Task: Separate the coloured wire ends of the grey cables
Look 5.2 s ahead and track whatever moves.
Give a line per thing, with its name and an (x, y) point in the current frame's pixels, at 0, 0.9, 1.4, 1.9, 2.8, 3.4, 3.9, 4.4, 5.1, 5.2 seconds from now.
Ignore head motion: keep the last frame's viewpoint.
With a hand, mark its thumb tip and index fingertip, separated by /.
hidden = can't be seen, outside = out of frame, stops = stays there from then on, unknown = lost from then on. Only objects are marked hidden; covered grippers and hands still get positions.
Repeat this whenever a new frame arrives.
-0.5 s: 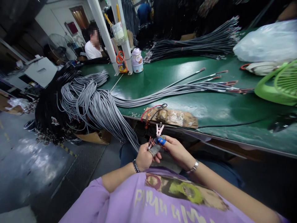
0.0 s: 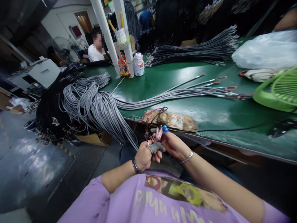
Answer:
grey cable with coloured wire ends: (150, 141) (152, 147) (145, 144) (148, 141) (148, 142) (147, 142) (147, 142) (143, 145) (148, 146) (149, 146)
left hand: (160, 142)/(161, 149) (160, 149)/(159, 154) (154, 144)/(155, 149) (158, 142)/(160, 147) (157, 144)/(158, 149) (156, 141)/(156, 146) (157, 142)/(157, 148) (152, 143)/(154, 150) (155, 147)/(155, 151) (155, 147)/(156, 152)
right hand: (162, 126)/(154, 136) (158, 146)/(159, 148) (160, 143)/(163, 147) (162, 128)/(159, 138) (164, 125)/(157, 131) (162, 126)/(157, 131) (162, 126)/(159, 130) (169, 128)/(160, 132) (159, 147)/(157, 145) (157, 146)/(157, 146)

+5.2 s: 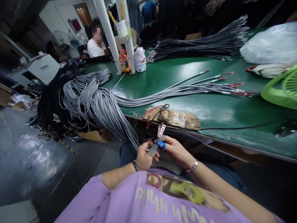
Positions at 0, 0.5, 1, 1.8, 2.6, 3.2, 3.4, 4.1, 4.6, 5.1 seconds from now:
grey cable with coloured wire ends: (150, 144) (151, 145) (147, 143) (149, 141) (148, 144) (157, 152) (159, 149) (159, 150) (156, 145) (156, 151)
left hand: (156, 145)/(157, 149) (159, 146)/(159, 151) (155, 144)/(157, 149) (158, 140)/(159, 145) (158, 142)/(162, 142) (167, 157)/(165, 155) (165, 151)/(162, 157) (165, 153)/(162, 159) (160, 147)/(160, 151) (167, 159)/(164, 158)
right hand: (158, 144)/(158, 144) (157, 144)/(158, 146) (158, 140)/(161, 144) (164, 124)/(158, 129) (169, 130)/(164, 135) (161, 148)/(162, 148) (169, 141)/(169, 142) (164, 151)/(165, 153) (159, 145)/(162, 147) (158, 149)/(161, 151)

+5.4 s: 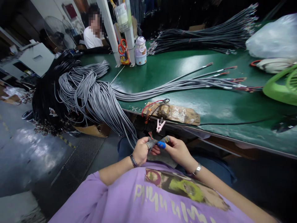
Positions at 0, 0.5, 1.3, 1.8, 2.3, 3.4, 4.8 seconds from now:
grey cable with coloured wire ends: (151, 138) (154, 142) (155, 143) (153, 140) (153, 139) (154, 140) (159, 144)
left hand: (158, 141)/(156, 144) (159, 147)/(157, 147) (162, 145)/(159, 149) (157, 141)/(155, 145) (157, 141)/(155, 145) (156, 141)/(153, 146) (161, 144)/(158, 147)
right hand: (159, 142)/(162, 146) (155, 141)/(159, 143) (158, 140)/(160, 142) (157, 140)/(160, 142) (158, 139)/(159, 142) (169, 125)/(163, 133) (164, 121)/(158, 126)

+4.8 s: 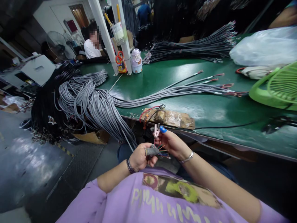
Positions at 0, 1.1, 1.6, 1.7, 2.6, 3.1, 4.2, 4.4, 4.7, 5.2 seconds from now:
grey cable with coloured wire ends: (156, 149) (155, 146) (153, 141) (154, 141) (155, 143) (154, 144) (154, 142) (153, 142) (152, 145) (153, 155)
left hand: (159, 149)/(156, 153) (156, 145)/(154, 151) (155, 140)/(154, 144) (156, 141)/(154, 145) (157, 142)/(156, 148) (156, 143)/(155, 149) (156, 142)/(155, 148) (156, 143)/(154, 148) (155, 145)/(154, 150) (167, 159)/(163, 162)
right hand: (160, 126)/(155, 131) (161, 124)/(156, 130) (159, 123)/(154, 130) (158, 123)/(154, 130) (159, 123)/(154, 130) (163, 123)/(156, 130) (161, 121)/(155, 128) (161, 121)/(155, 128) (161, 128)/(155, 138) (153, 150)/(157, 152)

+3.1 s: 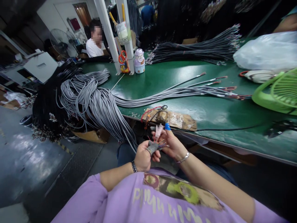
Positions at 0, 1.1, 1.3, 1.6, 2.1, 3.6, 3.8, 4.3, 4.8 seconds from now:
grey cable with coloured wire ends: (155, 144) (155, 142) (154, 142) (153, 145) (154, 155) (155, 143) stops
left hand: (158, 143)/(156, 149) (158, 142)/(156, 148) (157, 143)/(155, 148) (156, 145)/(155, 150) (168, 159)/(163, 162) (161, 142)/(160, 148) (160, 144)/(159, 149) (158, 141)/(158, 146) (159, 142)/(158, 146)
right hand: (164, 123)/(157, 130) (162, 121)/(156, 128) (163, 122)/(156, 129) (163, 129)/(157, 138) (155, 150)/(158, 152) (161, 124)/(157, 131) (164, 123)/(157, 130) (163, 126)/(160, 133) (161, 123)/(157, 130)

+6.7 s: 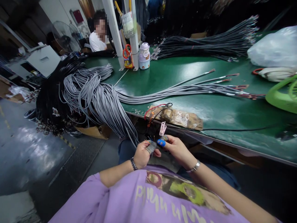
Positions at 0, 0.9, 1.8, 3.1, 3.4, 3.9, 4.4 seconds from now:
right hand: (157, 141)/(162, 145) (168, 122)/(160, 131) (167, 122)/(160, 128) (165, 124)/(161, 128) (167, 124)/(160, 129) (167, 122)/(161, 127) (167, 125)/(161, 130)

